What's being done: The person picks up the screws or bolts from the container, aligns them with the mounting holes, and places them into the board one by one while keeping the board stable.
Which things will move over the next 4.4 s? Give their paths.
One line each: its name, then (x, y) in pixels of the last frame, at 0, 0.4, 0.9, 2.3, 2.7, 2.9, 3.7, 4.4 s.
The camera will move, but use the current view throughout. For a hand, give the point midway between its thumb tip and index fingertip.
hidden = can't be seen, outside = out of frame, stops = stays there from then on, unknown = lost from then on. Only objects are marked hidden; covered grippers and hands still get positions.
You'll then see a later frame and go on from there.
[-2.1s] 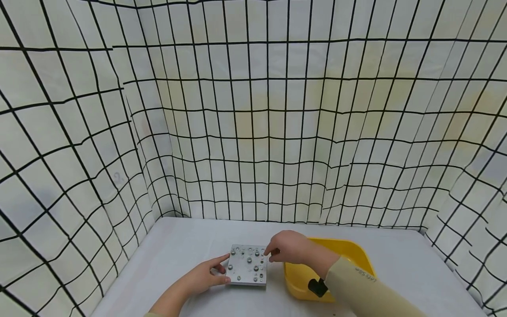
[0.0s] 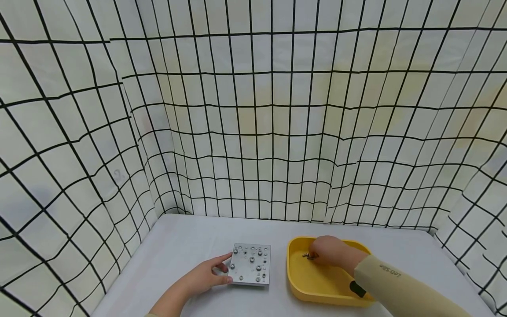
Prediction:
small silver screw: (310, 258) (311, 259) (316, 257) (286, 252) (266, 253) (264, 255) (264, 261) (264, 260)
right hand: (302, 259) (306, 259) (305, 255) (275, 248) (257, 250) (254, 253) (254, 260) (253, 260)

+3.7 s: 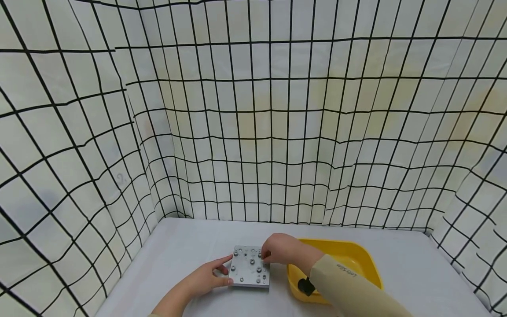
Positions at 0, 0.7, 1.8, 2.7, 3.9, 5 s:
right hand: (254, 261) (253, 261) (286, 252) (301, 257) (301, 258) (290, 245)

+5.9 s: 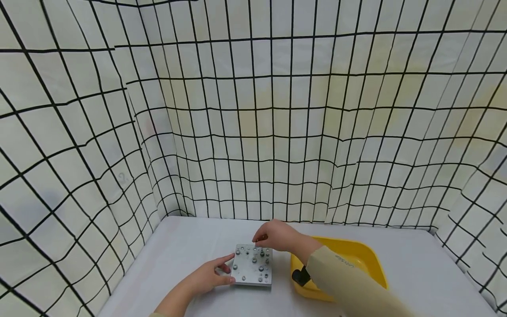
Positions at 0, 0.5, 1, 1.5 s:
small silver screw: (255, 246) (248, 249) (247, 252) hidden
right hand: (245, 244) (239, 249) (237, 251) unknown

